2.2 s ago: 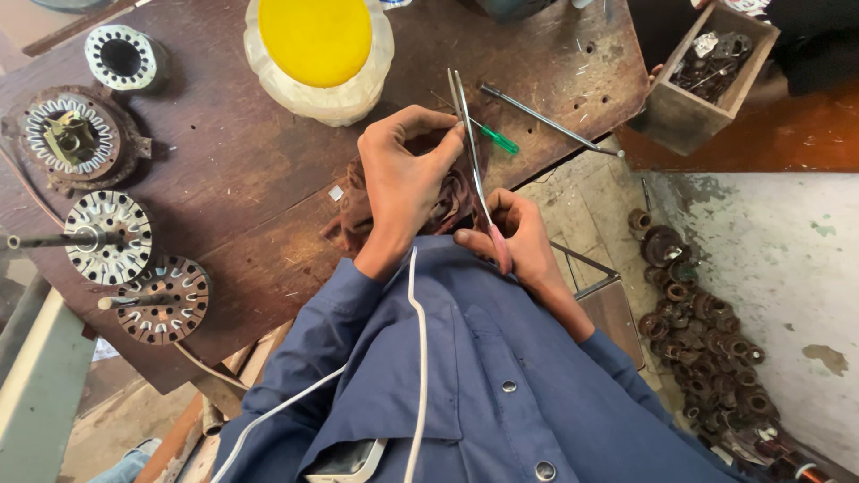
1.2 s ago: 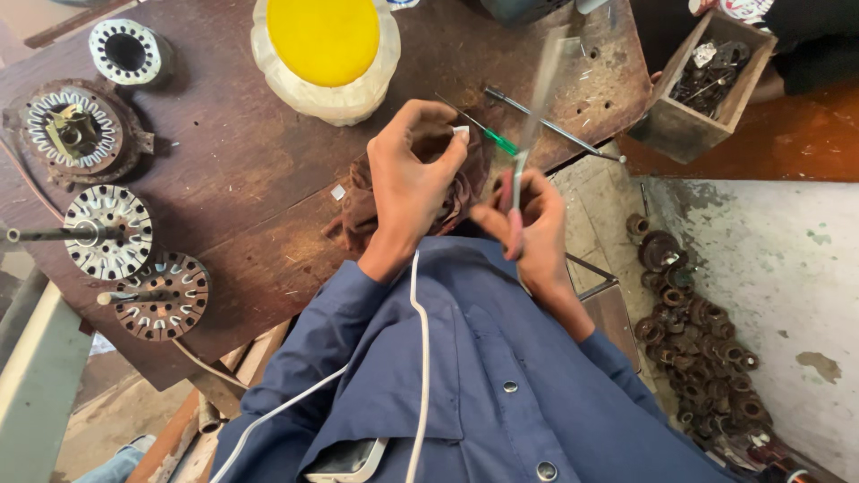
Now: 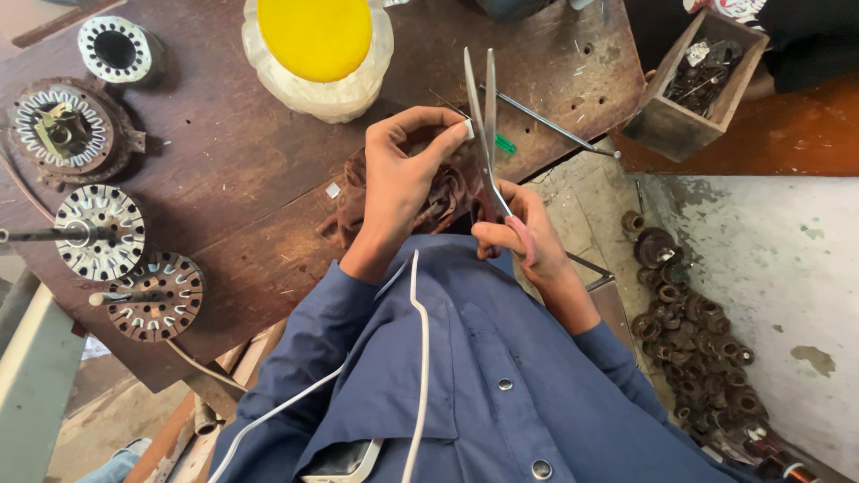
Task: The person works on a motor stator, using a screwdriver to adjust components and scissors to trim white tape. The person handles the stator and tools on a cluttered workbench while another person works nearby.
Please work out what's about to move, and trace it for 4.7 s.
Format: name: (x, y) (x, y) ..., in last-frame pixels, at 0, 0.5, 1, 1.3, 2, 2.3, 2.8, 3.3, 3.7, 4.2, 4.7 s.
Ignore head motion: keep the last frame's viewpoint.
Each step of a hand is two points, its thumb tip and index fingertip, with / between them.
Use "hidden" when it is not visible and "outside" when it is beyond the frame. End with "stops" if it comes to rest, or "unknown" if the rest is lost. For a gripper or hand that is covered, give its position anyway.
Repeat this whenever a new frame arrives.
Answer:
pink-handled scissors: (490, 172) (480, 176) (476, 175) (475, 176) (477, 173) (476, 174) (474, 174) (474, 175) (497, 135) (510, 107) (508, 113)
small white insulation tape piece: (468, 129) (467, 129) (465, 126) (464, 127) (466, 125) (465, 125) (463, 126) (462, 125) (452, 122) (441, 117) (431, 128)
left hand: (463, 129)/(465, 123) (462, 129)/(461, 124) (459, 126)/(457, 120) (459, 127)/(456, 122) (460, 124)/(459, 120) (459, 124)/(457, 120) (456, 124)/(455, 122) (457, 123)/(456, 121) (447, 127)/(447, 115) (439, 129)/(432, 113) (421, 128)/(419, 123)
right hand: (478, 231)/(474, 205) (461, 234)/(471, 220) (458, 232)/(470, 219) (458, 232)/(472, 221) (456, 229)/(473, 221) (457, 229)/(474, 221) (457, 230)/(473, 221) (455, 231)/(474, 220) (477, 181)/(505, 174) (504, 154)/(535, 125) (506, 161)/(531, 130)

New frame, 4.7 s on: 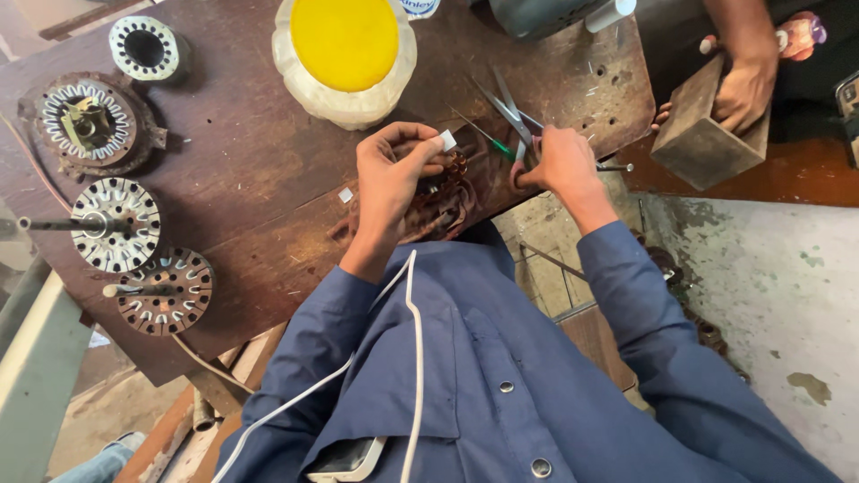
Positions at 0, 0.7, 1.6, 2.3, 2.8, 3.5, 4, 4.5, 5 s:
small white insulation tape piece: (447, 140) (467, 121) (448, 156) (444, 157) (443, 157) (445, 156) (443, 155) (430, 159) (430, 160)
left hand: (437, 139)/(435, 134) (456, 125)/(454, 120) (447, 167)/(436, 145) (441, 172)/(438, 143) (442, 171)/(438, 142) (446, 170)/(442, 143) (440, 167)/(430, 131) (414, 176)/(418, 161) (414, 181)/(422, 158)
right hand: (515, 175)/(542, 146) (484, 122)/(484, 118) (457, 154)/(457, 148) (452, 157)/(453, 153) (450, 162)/(451, 154) (450, 159)/(453, 154) (453, 160)/(452, 153) (442, 164)/(441, 156) (442, 170)/(437, 160)

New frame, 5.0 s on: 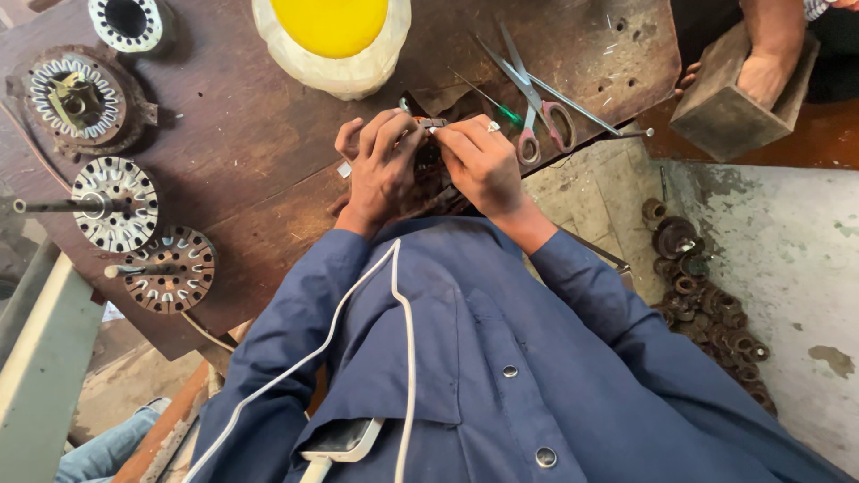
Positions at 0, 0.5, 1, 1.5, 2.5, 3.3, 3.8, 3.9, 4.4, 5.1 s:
small white insulation tape piece: (431, 130) (436, 129) (435, 128) (436, 126) (446, 119) (450, 121) (436, 123) (437, 127) (432, 131) (422, 128)
left hand: (415, 153)/(423, 128) (416, 151)/(429, 131) (416, 148)/(429, 128) (420, 148)/(431, 129) (438, 142)/(443, 127) (441, 137)/(437, 109) (432, 139)/(430, 108) (429, 139)/(427, 109) (423, 141)/(416, 115) (421, 145)/(417, 119)
right hand: (444, 141)/(437, 130) (449, 142)/(442, 130) (449, 138)/(441, 128) (452, 136)/(441, 127) (459, 125)/(451, 114) (462, 127)/(457, 118) (443, 128)/(442, 118) (439, 137)/(445, 105) (435, 134)/(435, 112) (431, 135)/(431, 114)

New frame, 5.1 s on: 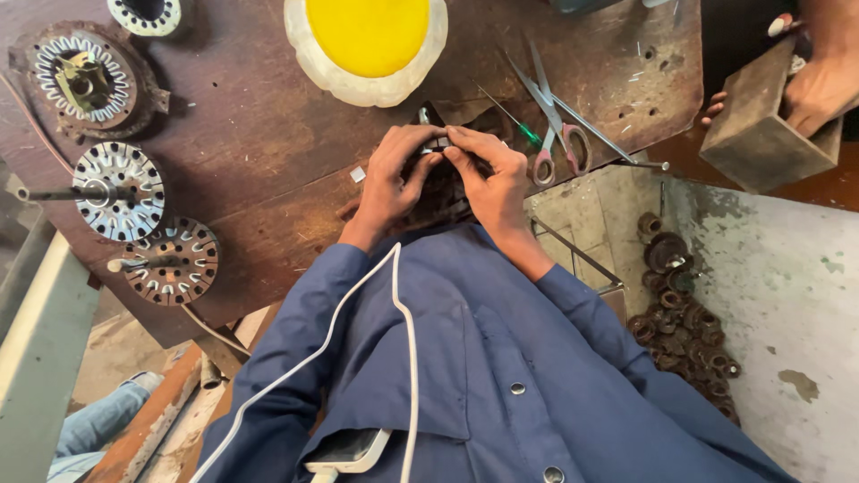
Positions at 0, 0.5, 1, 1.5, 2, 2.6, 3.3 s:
small white insulation tape piece: (442, 142) (447, 141) (444, 191) (446, 197) (440, 199) (452, 165) hidden
copper-wound motor stator with shaft: (434, 146) (438, 143) (440, 191) (441, 199) (438, 201) (438, 168) (434, 167)
left hand: (438, 158)/(438, 132) (437, 156)/(440, 129) (437, 210)/(432, 160) (437, 219)/(439, 189) (430, 217)/(435, 188) (441, 182)/(441, 145) (345, 171)/(342, 161)
right hand: (450, 150)/(452, 129) (463, 140)/(452, 127) (446, 199)/(460, 166) (444, 208)/(462, 183) (435, 212)/(450, 188) (453, 170)/(462, 156) (547, 157)/(561, 145)

